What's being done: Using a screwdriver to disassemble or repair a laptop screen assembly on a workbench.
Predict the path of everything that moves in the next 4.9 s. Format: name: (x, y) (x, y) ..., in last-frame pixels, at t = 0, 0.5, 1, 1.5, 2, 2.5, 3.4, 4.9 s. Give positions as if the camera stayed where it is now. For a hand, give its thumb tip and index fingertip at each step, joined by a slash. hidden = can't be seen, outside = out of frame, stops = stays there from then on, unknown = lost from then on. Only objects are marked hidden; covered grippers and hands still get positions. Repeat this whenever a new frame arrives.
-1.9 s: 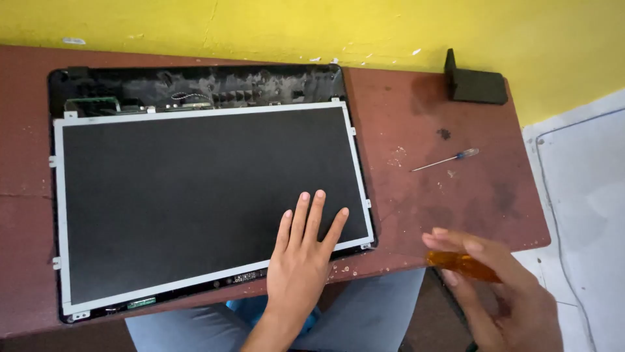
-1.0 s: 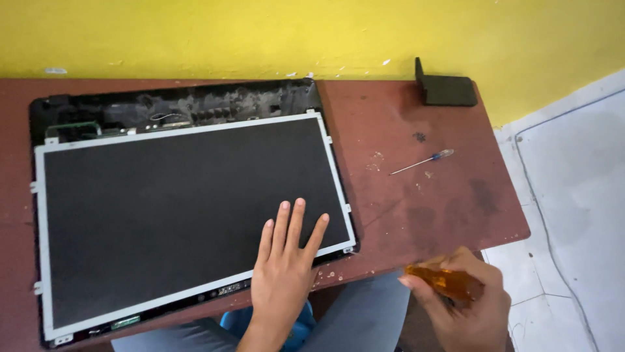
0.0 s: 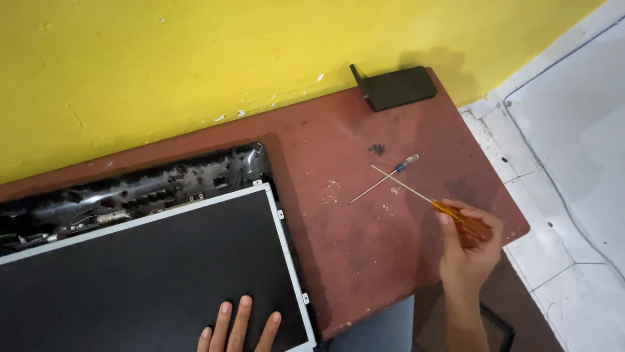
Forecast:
orange-handled screwdriver: (441, 207) (435, 196) (439, 197) (446, 201) (487, 259) (469, 314) (465, 336) (466, 349)
small black screw: hidden hidden hidden (370, 153) (357, 208) (303, 311) (298, 338) outside
right hand: (444, 215)/(464, 213) (436, 204)/(452, 201) (441, 206)/(461, 205) (452, 211)/(472, 211) (507, 272)/(524, 262) (501, 331)/(506, 309) outside/(501, 328) outside/(503, 340)

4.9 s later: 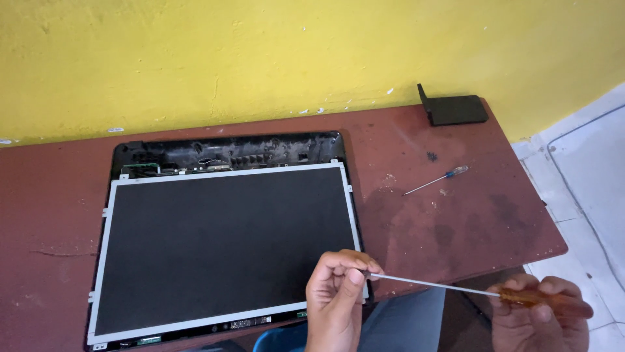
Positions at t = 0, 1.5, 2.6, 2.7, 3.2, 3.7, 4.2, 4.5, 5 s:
orange-handled screwdriver: (508, 295) (502, 286) (463, 237) (460, 236) (453, 235) (448, 235) (421, 245) (403, 254) (386, 250)
small black screw: (365, 273) (362, 265) (370, 256) stops
left hand: (357, 268)/(360, 269) (334, 279)/(326, 260) (364, 311)/(341, 266) stops
right hand: (536, 306)/(541, 290) (532, 297)/(534, 279) (478, 238)/(510, 201) (476, 238)/(508, 202) (467, 238)/(499, 201) (461, 239)/(490, 202) (421, 257)/(430, 220) (399, 270)/(399, 244) (380, 270)/(380, 237)

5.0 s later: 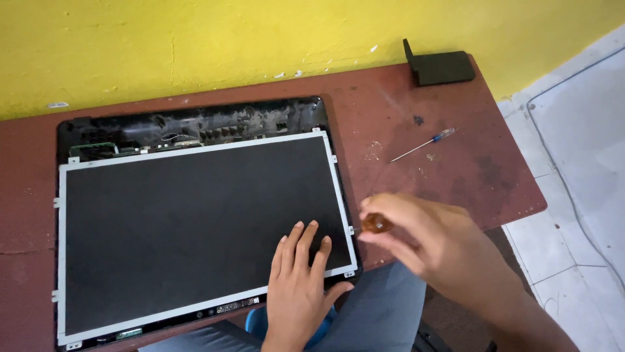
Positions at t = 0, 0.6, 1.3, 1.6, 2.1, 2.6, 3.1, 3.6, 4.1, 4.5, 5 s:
orange-handled screwdriver: (373, 224) (402, 224) (411, 206) (391, 222) (395, 226) (405, 206) (413, 228) (412, 215) (403, 215) (404, 218) (413, 208)
small black screw: (352, 231) (350, 230) (350, 234) (354, 232) (361, 226) (365, 225) (358, 224) stops
right hand: (366, 245)/(365, 210) (394, 233)/(411, 186) (403, 205)/(391, 203) (392, 226)/(374, 225) (383, 240)/(381, 227) (394, 217)/(392, 203) (390, 241)/(411, 231) (423, 226)/(414, 203) (386, 223)/(399, 203) (386, 227)/(408, 219) (422, 221)/(424, 182)

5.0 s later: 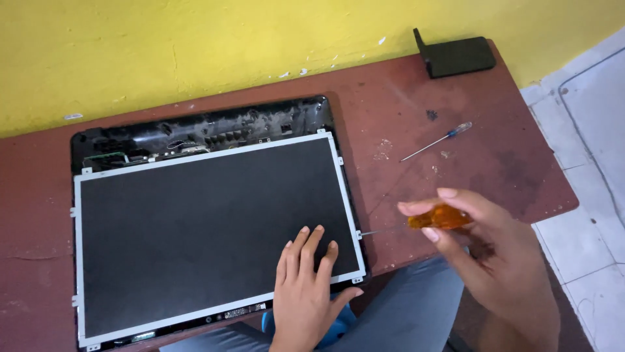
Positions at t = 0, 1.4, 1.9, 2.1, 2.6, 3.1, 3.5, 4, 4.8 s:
orange-handled screwdriver: (424, 220) (424, 222) (423, 226) (420, 226) (423, 225) (429, 222) (423, 229) (423, 227) (422, 233)
right hand: (434, 233)/(435, 192) (413, 225)/(440, 191) (412, 230)/(431, 202) (427, 238)/(433, 192) (427, 232)/(437, 198) (411, 221)/(433, 219) (431, 237)/(429, 210) (424, 239)/(442, 209) (420, 241)/(434, 212)

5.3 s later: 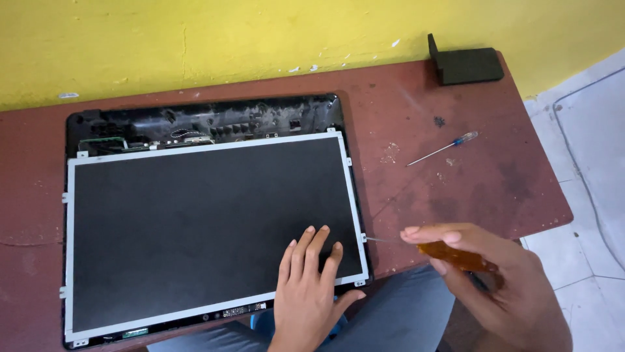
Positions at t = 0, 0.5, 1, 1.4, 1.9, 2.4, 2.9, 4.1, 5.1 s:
orange-handled screwdriver: (432, 249) (434, 227) (437, 245) (437, 241) (437, 240) (427, 244) (435, 244) (433, 248) (507, 148)
small black screw: (364, 238) (364, 237) (365, 238) (366, 237) (365, 235) (365, 235) (365, 239) (375, 252) hidden
left hand: (362, 292)/(338, 247) (363, 291)/(338, 247) (363, 291)/(337, 248) (364, 290)/(338, 246) (365, 292)/(339, 247) (366, 291)/(340, 247) (366, 293)/(340, 248) (348, 291)/(344, 253) unknown
right hand: (438, 256)/(418, 235) (416, 234)/(440, 212) (426, 255)/(448, 243) (439, 253)/(444, 221) (431, 245)/(452, 231) (413, 250)/(418, 235) (443, 251)/(425, 228) (420, 260)/(441, 239) (511, 155)/(537, 150)

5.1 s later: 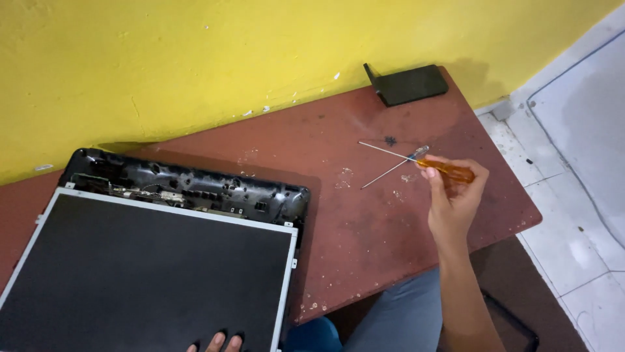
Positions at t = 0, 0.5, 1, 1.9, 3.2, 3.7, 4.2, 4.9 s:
orange-handled screwdriver: (427, 163) (423, 161) (430, 164) (382, 252) (375, 280) (367, 285) (379, 277) (385, 270)
laptop screen assembly: hidden hidden (163, 263) (118, 296) stops
small black screw: hidden hidden (360, 145) (263, 285) (240, 313) (232, 314) (252, 322) (280, 302)
right hand: (430, 170)/(453, 162) (425, 166)/(450, 158) (435, 171)/(463, 160) (421, 239)/(408, 235) (392, 284)/(405, 261) (384, 282)/(394, 263) (398, 271)/(402, 257) (408, 266)/(406, 250)

